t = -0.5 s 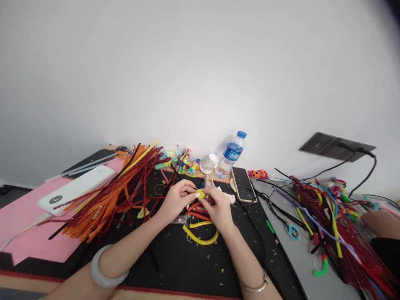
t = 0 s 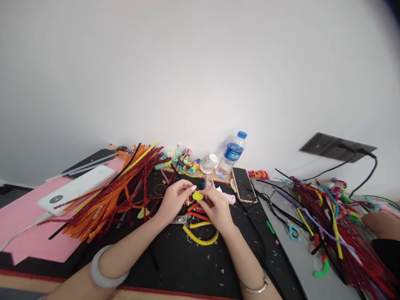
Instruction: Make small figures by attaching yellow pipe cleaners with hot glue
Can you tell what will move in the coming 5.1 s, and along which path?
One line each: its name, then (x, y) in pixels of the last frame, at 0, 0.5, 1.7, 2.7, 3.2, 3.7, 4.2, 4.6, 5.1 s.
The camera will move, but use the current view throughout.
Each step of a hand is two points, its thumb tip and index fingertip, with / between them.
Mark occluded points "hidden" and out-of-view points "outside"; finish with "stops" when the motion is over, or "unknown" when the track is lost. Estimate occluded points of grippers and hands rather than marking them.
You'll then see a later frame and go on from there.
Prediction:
left hand: (195, 187)/(193, 189) (196, 192)/(192, 191) (195, 193)/(192, 201) (193, 190)/(190, 199) (193, 190)/(189, 198) (190, 185)/(187, 194) (195, 193)/(192, 199) (193, 195)/(192, 199) (189, 186)/(189, 191)

